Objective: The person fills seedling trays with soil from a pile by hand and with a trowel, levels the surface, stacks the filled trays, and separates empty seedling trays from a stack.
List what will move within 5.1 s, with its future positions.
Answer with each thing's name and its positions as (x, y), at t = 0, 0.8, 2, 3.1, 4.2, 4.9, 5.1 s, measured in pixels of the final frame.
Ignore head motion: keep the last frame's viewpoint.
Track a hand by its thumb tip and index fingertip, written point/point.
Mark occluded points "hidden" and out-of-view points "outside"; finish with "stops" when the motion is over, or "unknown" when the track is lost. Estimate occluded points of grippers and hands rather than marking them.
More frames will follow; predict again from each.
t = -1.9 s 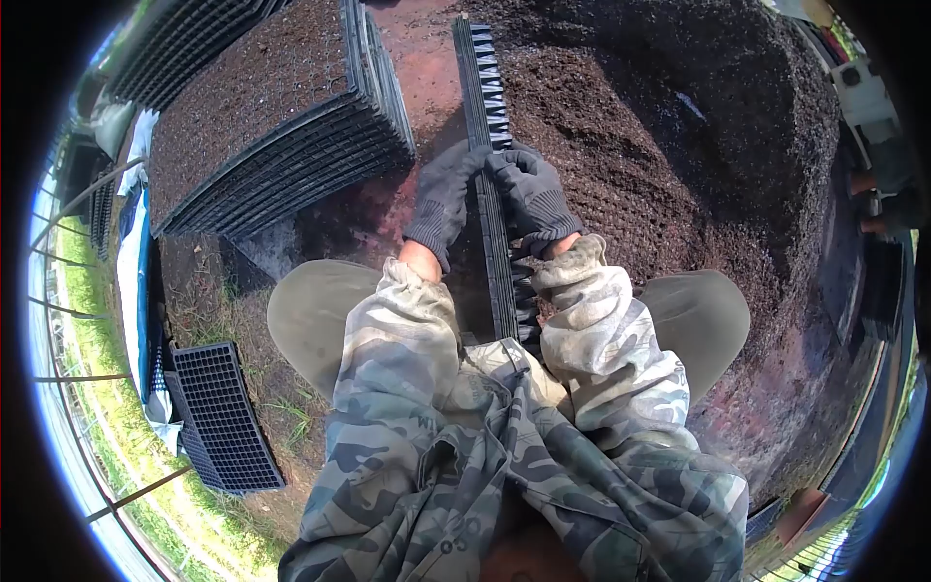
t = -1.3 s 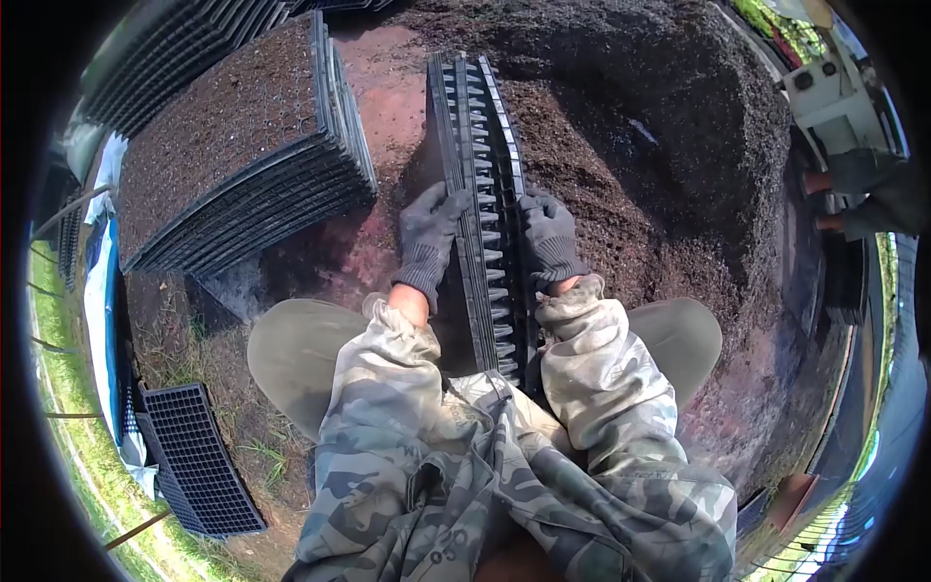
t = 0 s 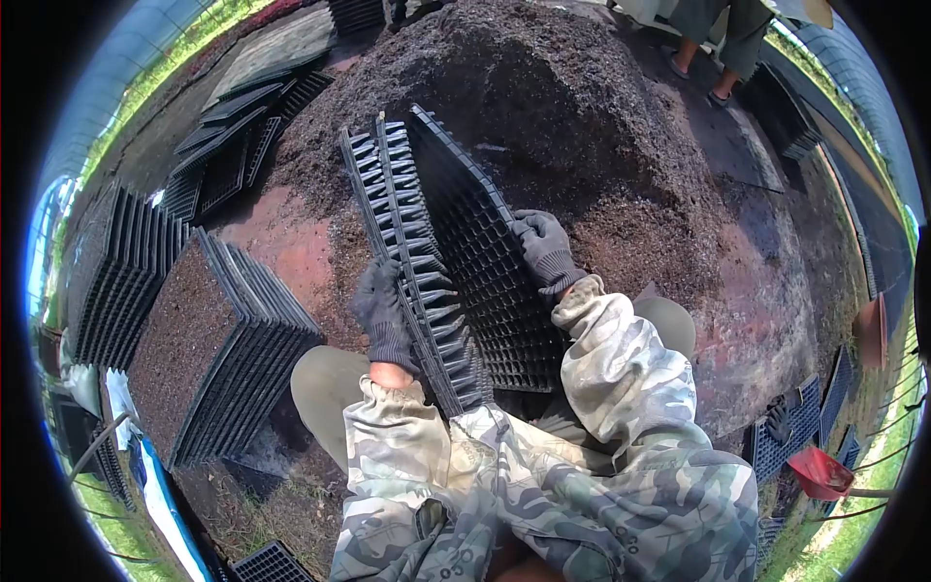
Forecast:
black seedling tray stack: (407, 262) (390, 283) (392, 310) (341, 327) (352, 327) stops
black seedling tray: (487, 255) (420, 248) (735, 297) (650, 329) stops
left hand: (387, 264)/(395, 259) (394, 276)/(384, 275) (356, 276)/(355, 277) unknown
right hand: (516, 222)/(516, 226) (422, 276)/(437, 255) (742, 319)/(733, 323) (341, 322)/(348, 324) (348, 316)/(355, 318) (346, 318)/(359, 318) (344, 318)/(356, 309)

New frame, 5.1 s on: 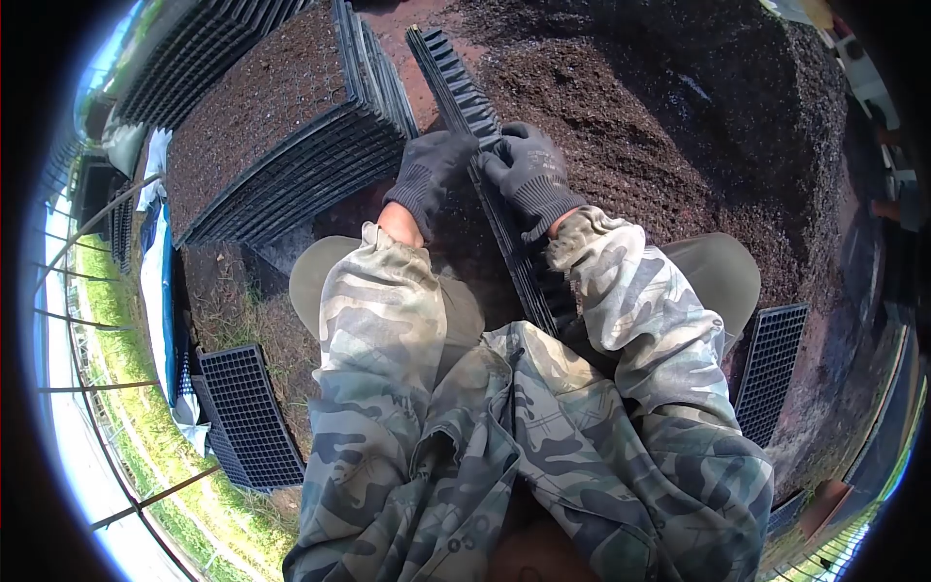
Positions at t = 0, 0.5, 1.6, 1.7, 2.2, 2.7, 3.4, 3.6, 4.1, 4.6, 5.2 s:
black seedling tray stack: (487, 175) (495, 177) (500, 170) (495, 176) (451, 192) (426, 146) stops
black seedling tray: hidden (530, 131) (557, 143) (539, 151) (552, 167) (541, 164) (531, 169) (527, 173) (537, 153) (561, 109) (563, 103)
black seedling tray: hidden hidden hidden hidden hidden hidden hidden hidden hidden (520, 168) (513, 149)
left hand: (471, 158)/(475, 147) (476, 137)/(478, 133) (484, 125)/(485, 121) (487, 131)/(486, 129) (432, 143)/(425, 129) (528, 141)/(523, 142) (517, 125)/(512, 139) (510, 127)/(499, 142) (516, 144)/(501, 147) (523, 134)/(519, 132) (526, 133)/(507, 133)
right hand: (486, 156)/(502, 153) (553, 129)/(565, 129) (546, 131)/(570, 116) (525, 141)/(555, 122) (565, 131)/(575, 118) (546, 143)/(540, 140) (524, 136)/(520, 146) (516, 144)/(517, 150) (520, 153)/(536, 138) (570, 153)/(576, 129) (554, 165)/(562, 126)

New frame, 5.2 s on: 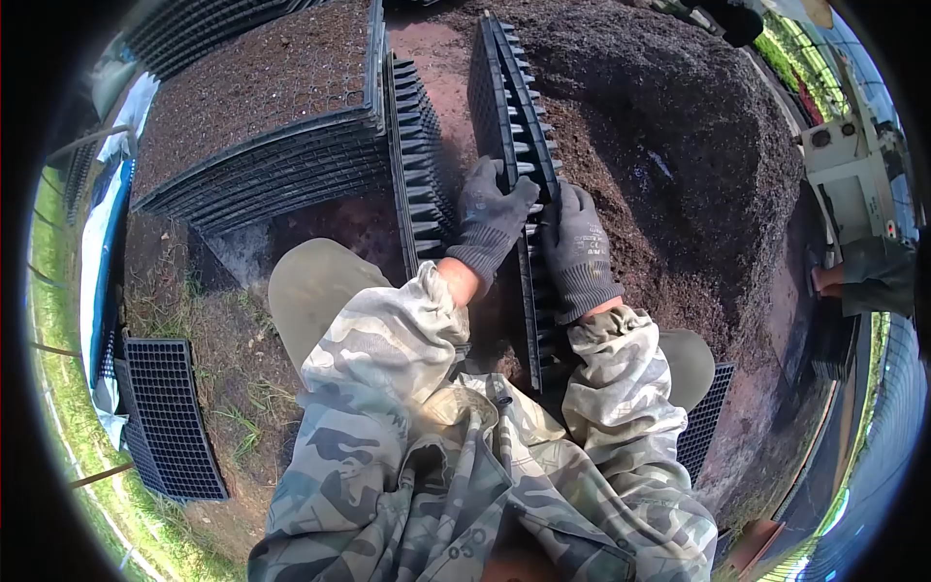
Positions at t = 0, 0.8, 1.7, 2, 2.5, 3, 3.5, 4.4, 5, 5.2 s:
black seedling tray stack: (420, 175) (420, 175) (474, 231) (529, 207) (512, 208) (493, 183) (516, 190) (509, 198) (505, 195) (498, 195)
black seedling tray: (541, 160) (681, 168) (724, 357) stops
black seedling tray: (509, 196) (614, 144) hidden hidden hidden hidden hidden hidden hidden hidden
left hand: (527, 184)/(505, 180) (570, 149)/(571, 148) (564, 133)/(554, 83) (529, 204)/(504, 185) (521, 219)/(506, 199) (550, 199)/(524, 184) (524, 203)/(511, 193) (508, 205)/(508, 203) (500, 202)/(499, 205) (491, 200)/(491, 207)
right hand: (544, 218)/(558, 185) (760, 256)/(779, 251) (756, 434)/(759, 426) (615, 214)/(632, 219) (585, 239)/(598, 255) (551, 216)/(553, 214) (523, 226)/(527, 234) (535, 221)/(532, 234) (502, 174)/(505, 187) (497, 176)/(496, 187)

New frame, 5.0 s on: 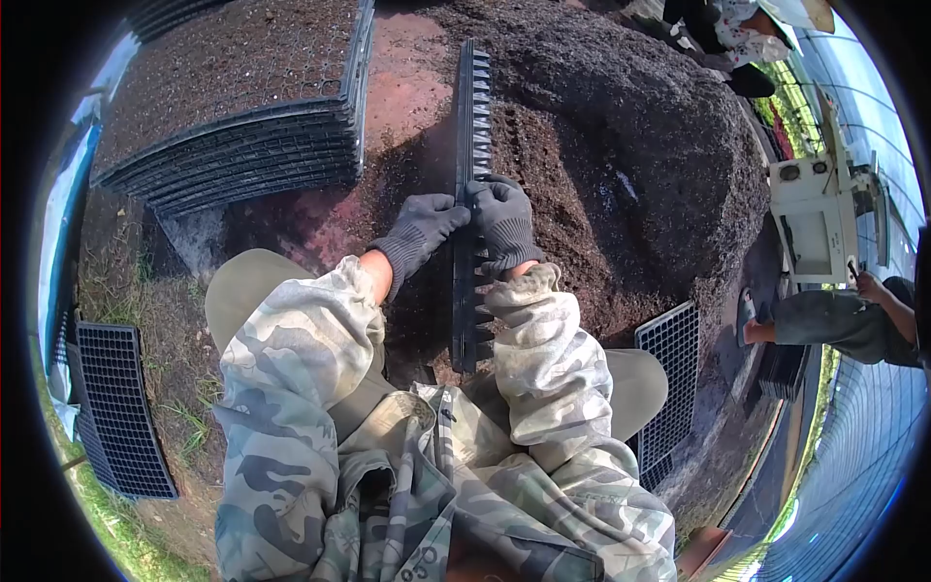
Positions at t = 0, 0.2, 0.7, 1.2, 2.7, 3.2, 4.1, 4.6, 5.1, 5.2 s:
black seedling tray stack: (470, 204) (462, 204) (457, 210) (465, 209) (457, 176) (462, 161) (439, 200) (432, 180) (386, 189) (391, 192)
black seedling tray: hidden hidden hidden hidden hidden hidden (489, 198) (501, 188) (469, 193) (466, 196)
left hand: (467, 214)/(466, 216) (459, 212)/(458, 218) (449, 219)/(448, 220) (460, 217)/(459, 219) (475, 220)/(475, 189) (472, 213)/(458, 173) (452, 223)/(451, 198) (440, 215)/(438, 191) (374, 198)/(361, 173) (389, 186)/(376, 155)
right hand: (472, 184)/(473, 198) (467, 186)/(463, 196) (484, 198)/(485, 210) (473, 187)/(477, 197) (493, 232)/(507, 208) (492, 228)/(515, 193) (515, 233)/(522, 226) (530, 230)/(536, 221) (502, 237)/(516, 223) (499, 236)/(510, 224)

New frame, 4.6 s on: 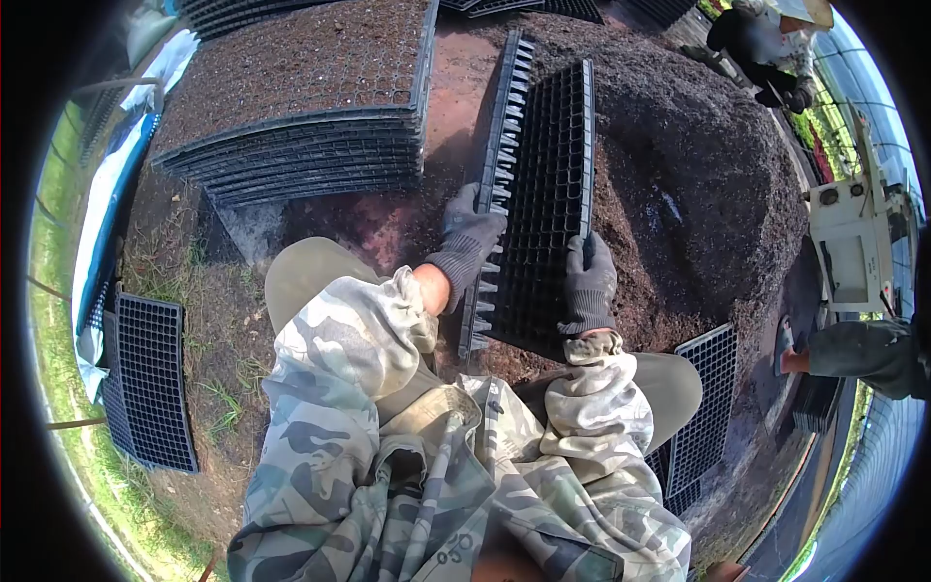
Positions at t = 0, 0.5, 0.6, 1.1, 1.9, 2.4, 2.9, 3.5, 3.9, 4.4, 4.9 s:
black seedling tray stack: (492, 189) (447, 196) (454, 197) (456, 168) (456, 168) (456, 168) (456, 168) (456, 168) (491, 213) (519, 216) (508, 201)
black seedling tray: (553, 204) (527, 207) (526, 210) (522, 217) (539, 217) (562, 220) (757, 279) (654, 482) (673, 493) stops
black seedling tray: hidden hidden hidden hidden (493, 224) (488, 214) (732, 89) (707, 397) stops
left hand: (499, 218)/(498, 197) (438, 201)/(426, 177) (455, 189)/(444, 160) (541, 217)/(529, 214) (506, 214)/(495, 227) (533, 211)/(529, 214) (750, 280)/(760, 258) (704, 290)/(728, 267) (466, 168)/(463, 167) (518, 223)/(511, 219) (514, 200)/(508, 207)
right hand: (580, 240)/(586, 232) (555, 244)/(567, 232) (552, 243)/(562, 233) (536, 242)/(532, 246) (556, 238)/(558, 242) (583, 254)/(602, 237) (796, 366)/(795, 354) (652, 522)/(649, 520) (775, 350)/(774, 341) (537, 229)/(545, 223) (521, 211)/(516, 210)

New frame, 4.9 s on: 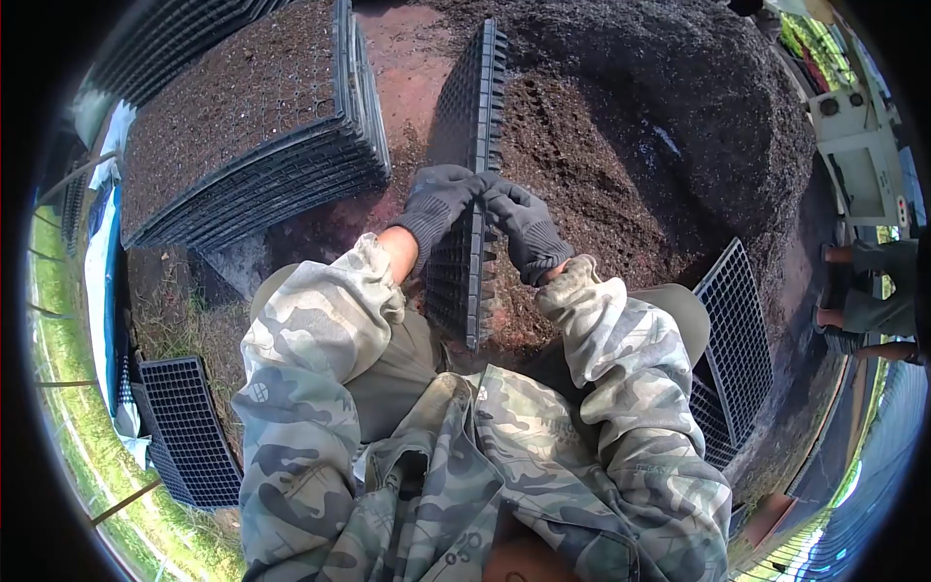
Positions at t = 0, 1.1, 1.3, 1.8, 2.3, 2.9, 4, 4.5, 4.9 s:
black seedling tray stack: (468, 189) (442, 191) (436, 192) (420, 179) (417, 177) (470, 156) (570, 254) (537, 235) (524, 190)
black seedling tray: hidden hidden hidden hidden (459, 174) (628, 182) (715, 316) stops
small flat soil scraper: hidden hidden hidden hidden hidden hidden (673, 355) (681, 347) (661, 191)
left hand: (481, 180)/(477, 188) (463, 165)/(440, 187) (462, 165)/(431, 192) (448, 167)/(425, 189) (425, 164)/(409, 172) (443, 118)/(438, 119) (498, 244)/(507, 223) (472, 204)/(474, 205) (464, 202)/(466, 182)
right hand: (489, 193)/(484, 191) (474, 168)/(466, 169) (464, 148)/(464, 150) (454, 146)/(450, 150) (460, 153)/(478, 142) (680, 157)/(715, 136) (671, 356)/(681, 352) (656, 354)/(658, 362) (648, 209)/(656, 212)

